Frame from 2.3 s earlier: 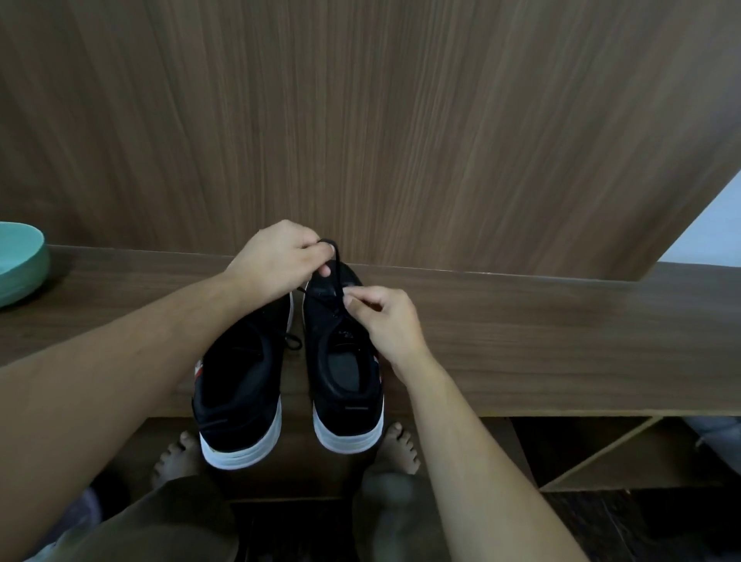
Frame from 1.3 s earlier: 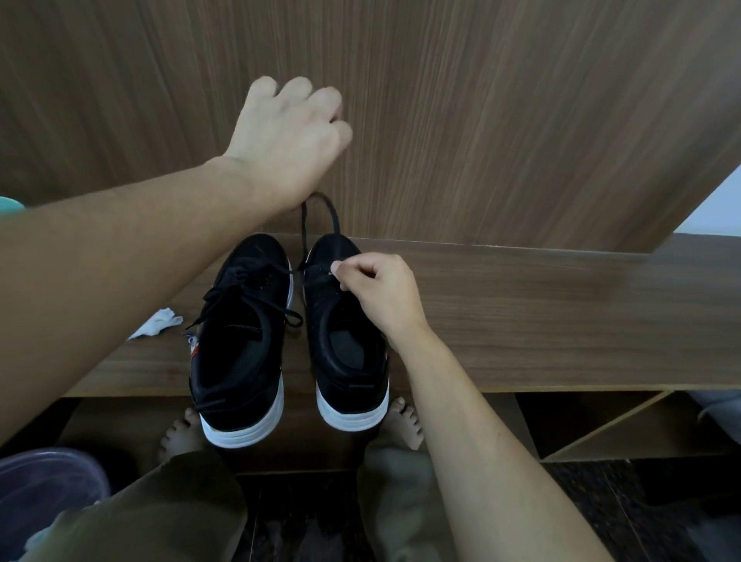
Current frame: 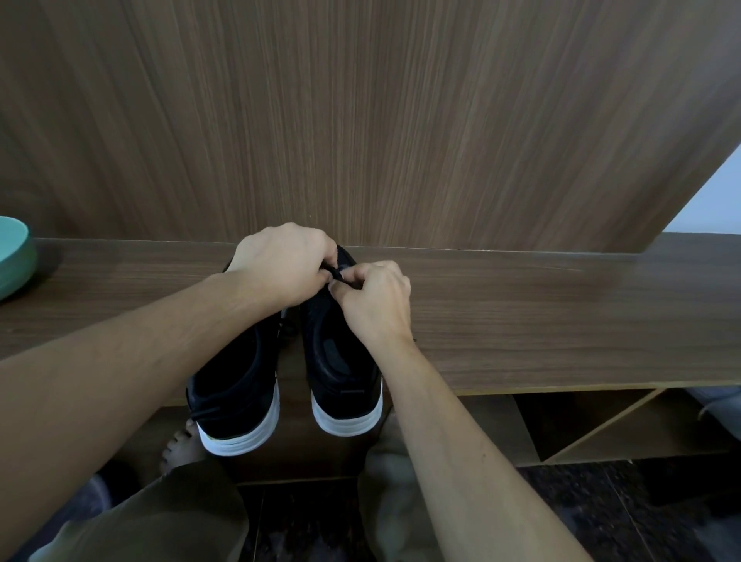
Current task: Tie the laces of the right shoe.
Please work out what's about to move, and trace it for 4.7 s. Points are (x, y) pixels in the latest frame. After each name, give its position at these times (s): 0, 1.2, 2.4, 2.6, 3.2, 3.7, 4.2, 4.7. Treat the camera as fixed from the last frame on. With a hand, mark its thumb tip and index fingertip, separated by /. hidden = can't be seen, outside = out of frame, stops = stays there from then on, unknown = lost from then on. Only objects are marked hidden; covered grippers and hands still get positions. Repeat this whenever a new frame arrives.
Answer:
black sneaker with white sole: (340, 342) (355, 336) stops
black shoelace: (336, 275) (353, 303) (351, 296) (349, 296) (348, 278) (356, 277) (351, 287) (349, 282)
left hand: (329, 267)/(338, 265) (312, 301)/(305, 309) (311, 300)/(316, 300) (315, 264)/(319, 264) (328, 259)/(347, 213) (365, 264)/(371, 260) (351, 273)/(354, 267) (356, 268)/(342, 265)
right hand: (332, 280)/(334, 281) (417, 295)/(408, 293) (383, 285)/(387, 264) (374, 289)/(395, 257) (375, 271)/(378, 251) (353, 262)/(356, 263) (356, 296)/(344, 266) (344, 290)/(363, 258)

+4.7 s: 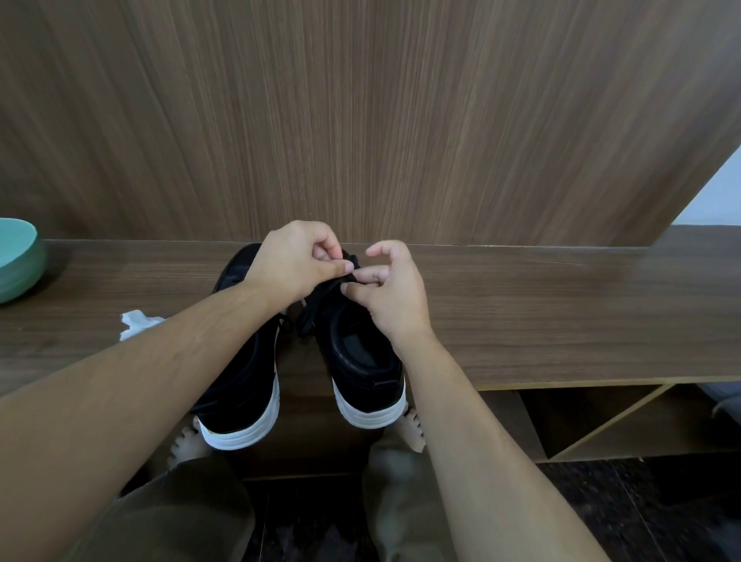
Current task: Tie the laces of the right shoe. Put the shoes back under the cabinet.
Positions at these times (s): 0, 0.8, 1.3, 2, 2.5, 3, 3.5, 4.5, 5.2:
black sneaker with white sole: (357, 334) (357, 334) (357, 334) (357, 334) (342, 330) (327, 327) (325, 320) (326, 295) (329, 537)
black sneaker with white sole: (249, 359) (249, 359) (249, 359) (249, 359) (224, 340) (232, 338) (238, 325) (247, 288) (184, 552)
black shoelace: (346, 278) (345, 283) (347, 291) (346, 294) (339, 301) (328, 300) (326, 297) (317, 274) (313, 500)
left hand: (353, 264)/(340, 262) (350, 269)/(347, 282) (317, 273)/(321, 271) (301, 266)/(317, 269) (265, 365)/(229, 356) (270, 389)/(256, 394) (280, 391)/(263, 345) (272, 406)/(242, 402) outside
right hand: (342, 286)/(360, 254) (345, 284)/(355, 272) (371, 297)/(381, 306) (369, 319)/(382, 317) (342, 397)/(358, 353) (310, 373)/(327, 370) (283, 370)/(324, 355) (290, 367)/(316, 360) outside

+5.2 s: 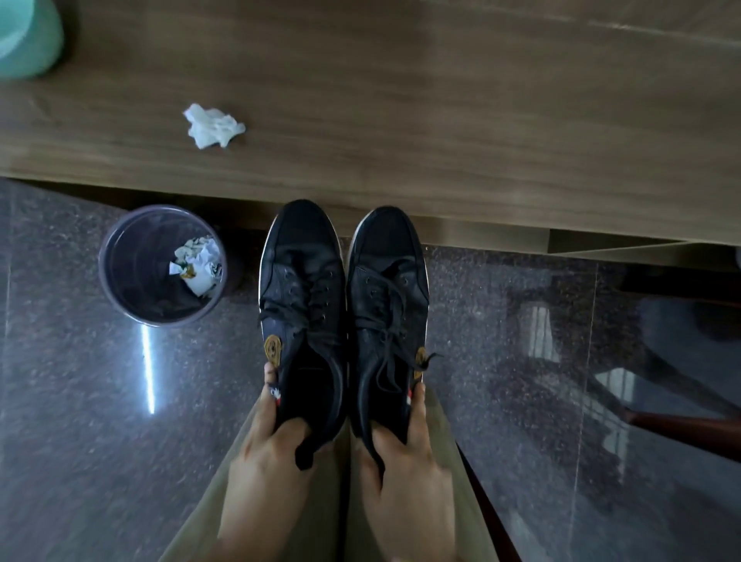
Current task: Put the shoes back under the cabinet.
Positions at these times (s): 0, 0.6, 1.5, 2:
black sneaker with white sole: (388, 324) (376, 268) (369, 198) (361, 216)
black sneaker with white sole: (303, 319) (325, 266) (330, 195) (336, 217)
black shoelace: (387, 322) (375, 256) (370, 192) hidden
left hand: (330, 470)/(313, 459) (336, 328)/(322, 327) (342, 236)/(330, 233) (337, 239)/(327, 213)
right hand: (346, 449)/(349, 434) (357, 319)/(361, 321) (356, 233)/(358, 230) (348, 243)/(358, 214)

